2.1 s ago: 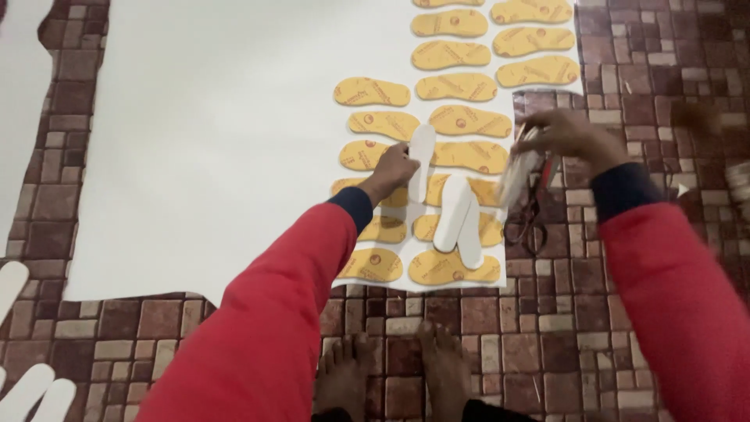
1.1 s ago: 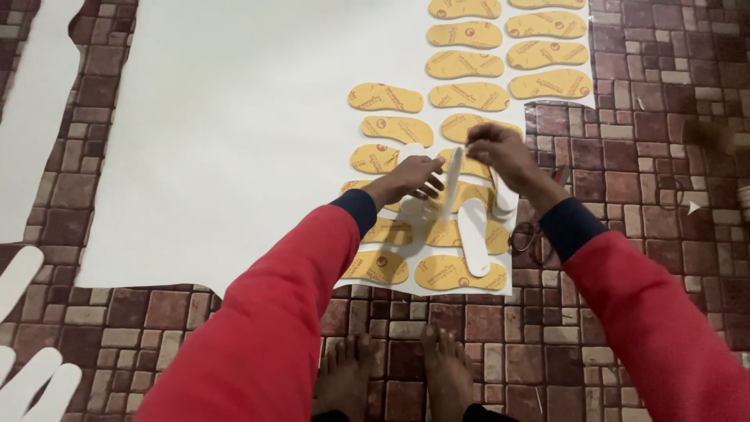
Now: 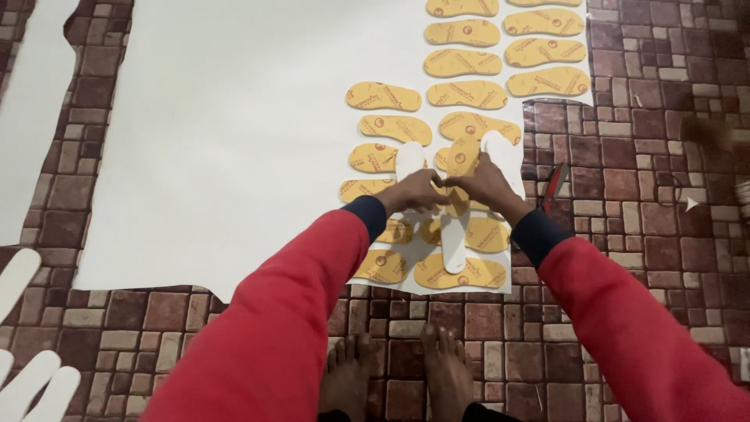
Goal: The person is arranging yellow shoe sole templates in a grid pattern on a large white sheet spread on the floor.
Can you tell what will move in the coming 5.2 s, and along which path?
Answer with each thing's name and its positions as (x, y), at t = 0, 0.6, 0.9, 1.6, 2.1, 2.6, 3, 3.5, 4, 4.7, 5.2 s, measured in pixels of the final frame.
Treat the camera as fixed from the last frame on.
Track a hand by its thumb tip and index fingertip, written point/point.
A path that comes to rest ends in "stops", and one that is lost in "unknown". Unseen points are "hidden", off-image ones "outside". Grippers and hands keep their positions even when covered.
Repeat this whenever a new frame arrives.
yellow and white sole template: (462, 171) (474, 161) (474, 156) (478, 120) (436, 111) (395, 72) (387, 53) (387, 52) (386, 55) stops
left hand: (452, 200)/(439, 189) (457, 201)/(461, 187) (451, 216)/(459, 191) (450, 145)/(445, 138) (403, 110)/(391, 104) (365, 77)/(357, 70) (357, 57)/(352, 48) stops
right hand: (439, 182)/(474, 160) (450, 170)/(487, 146) (455, 168)/(489, 144) (475, 118)/(486, 117) (464, 120)/(469, 103) (426, 84)/(425, 62) (414, 58)/(416, 44) (412, 51)/(419, 36) (413, 55)/(414, 44) (414, 60)/(415, 48) (413, 62)/(414, 49)

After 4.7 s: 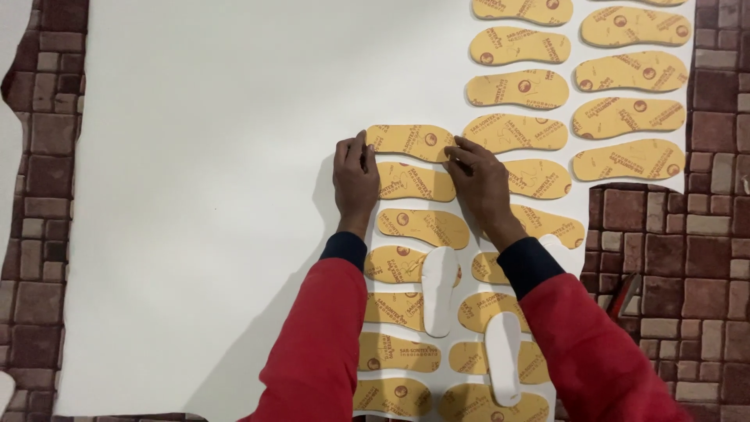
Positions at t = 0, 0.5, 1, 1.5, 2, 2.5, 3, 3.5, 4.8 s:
yellow and white sole template: (438, 292) (438, 292) (438, 292) (438, 292) (436, 264) (449, 233) (428, 172) (412, 93) (416, 86)
left hand: (369, 148)/(363, 133) (369, 147)/(363, 133) (369, 148)/(364, 134) (391, 215)/(402, 194) (427, 262)/(432, 229) (406, 234)/(400, 215) (389, 167)/(382, 155) (374, 104)/(369, 87) (382, 101)/(373, 83)
right hand: (448, 163)/(450, 146) (447, 162)/(448, 144) (446, 165)/(443, 148) (421, 292)/(442, 247) (454, 304)/(453, 263) (488, 274)/(503, 236) (472, 192)/(481, 162) (450, 112)/(458, 88) (452, 116)/(454, 100)

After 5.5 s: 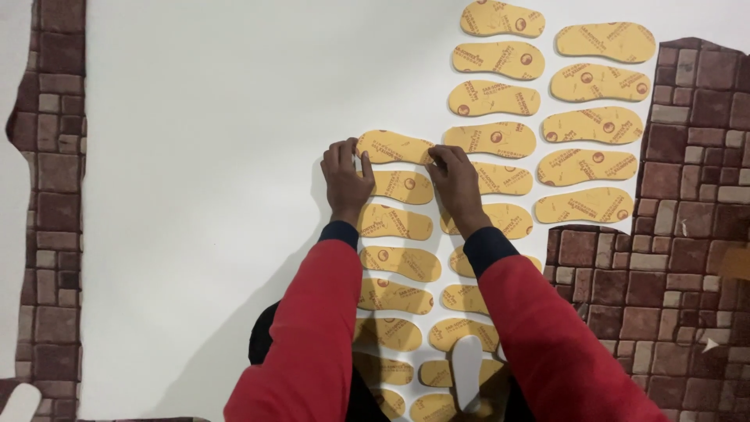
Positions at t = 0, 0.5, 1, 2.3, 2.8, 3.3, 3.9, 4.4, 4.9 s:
yellow and white sole template: hidden hidden hidden (474, 258) (463, 235) (418, 184) (407, 115) stops
left hand: (364, 155)/(357, 141) (366, 155)/(356, 141) (423, 298)/(411, 274) (441, 296)/(434, 284) (425, 262)/(413, 242) (386, 188)/(377, 177) (373, 118)/(364, 108) stops
right hand: (428, 167)/(430, 151) (436, 176)/(432, 159) (459, 320)/(486, 291) (470, 258)/(499, 229) (484, 251)/(498, 229) (453, 206)/(462, 187) (439, 135)/(439, 119) stops

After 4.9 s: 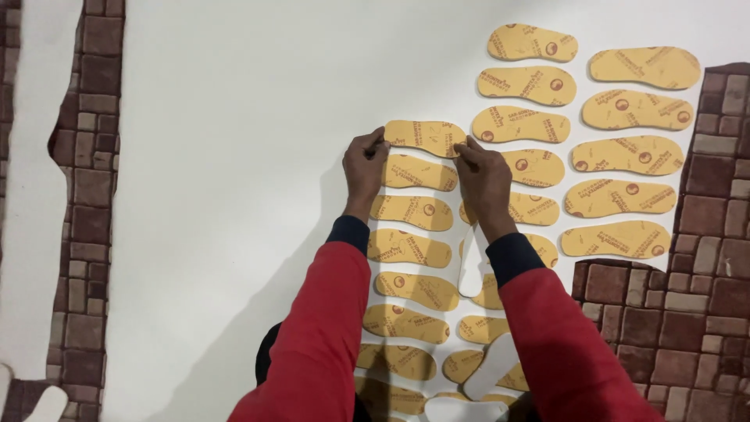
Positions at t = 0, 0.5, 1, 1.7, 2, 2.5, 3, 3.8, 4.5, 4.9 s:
yellow and white sole template: (471, 260) (471, 260) (471, 260) (438, 222) (439, 161) (434, 99) (427, 96) stops
left hand: (387, 144)/(380, 129) (385, 146)/(383, 128) (430, 241)/(433, 218) (416, 207)/(407, 190) (407, 161)/(398, 152) (395, 99)/(390, 88) (389, 92)/(385, 82) (388, 95)/(386, 85) (392, 97)/(384, 87) (448, 295)/(444, 283)
right hand: (457, 159)/(457, 143) (457, 158)/(454, 145) (452, 257)/(479, 228) (462, 252)/(460, 230) (475, 179)/(488, 159) (459, 117)/(464, 93) (455, 110)/(462, 93) (453, 111)/(458, 95) (472, 200)/(472, 176) (496, 320)/(510, 299)

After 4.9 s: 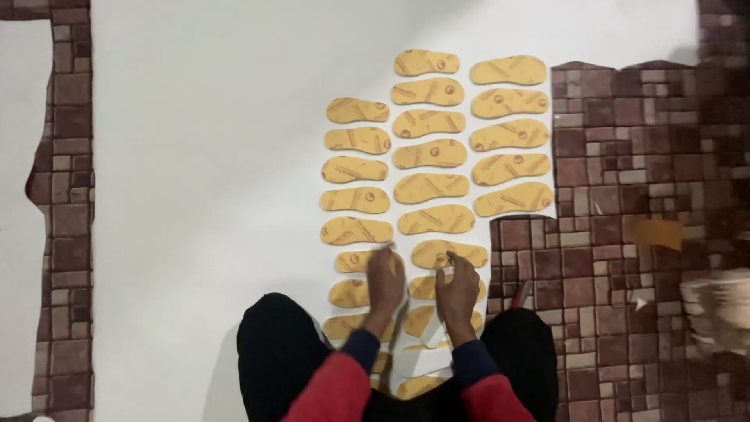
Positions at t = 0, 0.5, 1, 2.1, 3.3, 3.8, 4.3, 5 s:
yellow and white sole template: (434, 328) (443, 314) (436, 312) (371, 129) (360, 80) stops
left hand: (398, 256)/(393, 247) (419, 313)/(420, 297) (427, 331)/(415, 312) (339, 127)/(335, 122) (330, 78)/(324, 65) (329, 76)/(324, 66) (333, 83)/(326, 76) (340, 218)/(317, 198)
right hand: (440, 271)/(448, 253) (440, 315)/(460, 290) (428, 319)/(454, 294) (400, 140)/(402, 116) (379, 79)/(379, 68) (380, 77)/(377, 68) (445, 180)/(445, 169) (490, 213)/(487, 201)

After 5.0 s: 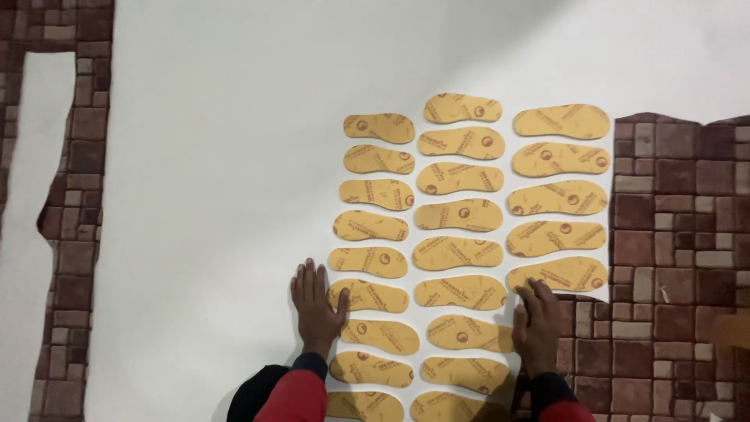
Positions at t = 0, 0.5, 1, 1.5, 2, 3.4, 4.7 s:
yellow and white sole template: hidden outside outside outside outside (433, 393) (394, 169)
left hand: (344, 290)/(321, 266) (352, 297)/(328, 274) (381, 356)/(371, 330) outside outside (407, 412)/(411, 395) (358, 166)/(354, 153)
right hand: (524, 305)/(521, 288) (510, 310)/(520, 298) (453, 415)/(452, 399) outside outside outside/(448, 413) (413, 209)/(421, 191)

